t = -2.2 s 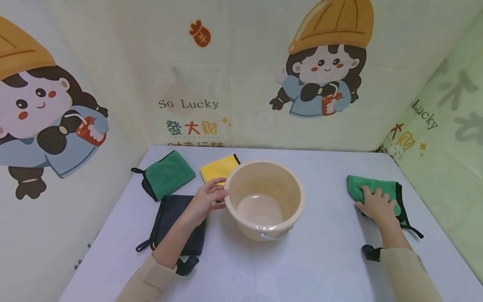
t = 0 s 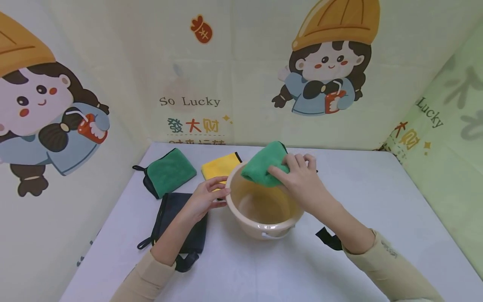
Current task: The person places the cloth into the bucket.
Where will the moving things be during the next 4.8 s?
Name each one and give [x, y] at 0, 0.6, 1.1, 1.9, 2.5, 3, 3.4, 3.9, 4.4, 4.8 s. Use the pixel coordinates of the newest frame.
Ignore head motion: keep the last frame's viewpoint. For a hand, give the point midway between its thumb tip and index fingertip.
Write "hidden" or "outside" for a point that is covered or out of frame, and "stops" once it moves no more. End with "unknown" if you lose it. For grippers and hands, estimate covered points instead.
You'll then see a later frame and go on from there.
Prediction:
green cloth with black trim: [270, 166] [265, 176] [262, 180] [262, 191] [261, 197] stops
left hand: [229, 184] [229, 183] [228, 182] [228, 183] [228, 182] [228, 183] [228, 183] [227, 183] [205, 190] [190, 222]
right hand: [275, 178] [257, 197] [253, 203] [255, 213] [259, 186] [310, 159] [305, 177] [301, 182] stops

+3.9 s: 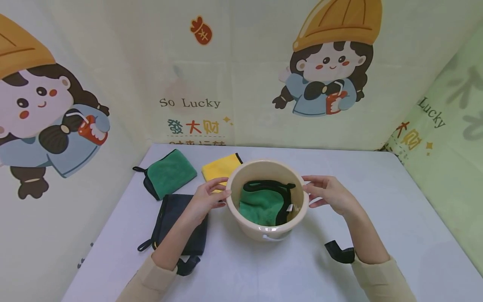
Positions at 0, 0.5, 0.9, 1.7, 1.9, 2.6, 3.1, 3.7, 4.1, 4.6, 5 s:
dark gray cloth: [181, 225] [181, 225] [181, 225] [182, 224] [182, 223] [182, 218] [182, 205] [207, 174] [245, 179] [263, 188] [267, 194]
left hand: [228, 186] [205, 194] [191, 226] [188, 237] [188, 234] [189, 229] [185, 209] [210, 180] [248, 185] [276, 201] [281, 210]

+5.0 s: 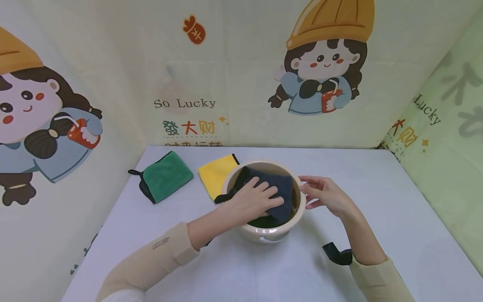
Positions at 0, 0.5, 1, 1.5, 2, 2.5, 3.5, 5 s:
yellow cloth with black trim: [218, 175] [218, 175] [218, 175] [218, 175] [218, 175] [218, 174] [218, 171] [237, 144]
left hand: [277, 211] [275, 216] [274, 212] [241, 150] [227, 168] [224, 184] [221, 180] [228, 151]

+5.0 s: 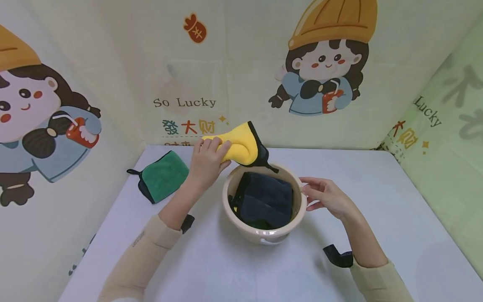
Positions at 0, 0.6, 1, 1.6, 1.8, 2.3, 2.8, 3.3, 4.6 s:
yellow cloth with black trim: [239, 145] [259, 173] [265, 186] [265, 193] [265, 194] [264, 197] stops
left hand: [229, 152] [252, 183] [259, 195] [265, 206] [266, 208] [264, 212] [263, 191] [194, 144] [166, 177]

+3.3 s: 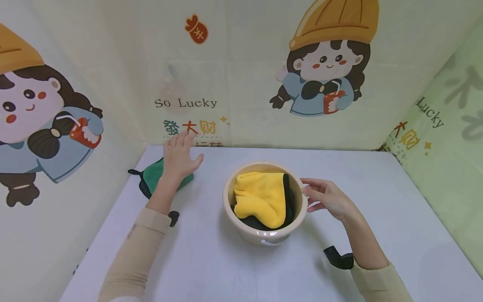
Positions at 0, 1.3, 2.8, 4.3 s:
green cloth with black trim: [162, 177] [167, 171] [205, 149] [273, 196]
left hand: [195, 144] [167, 177] [204, 153] [275, 213]

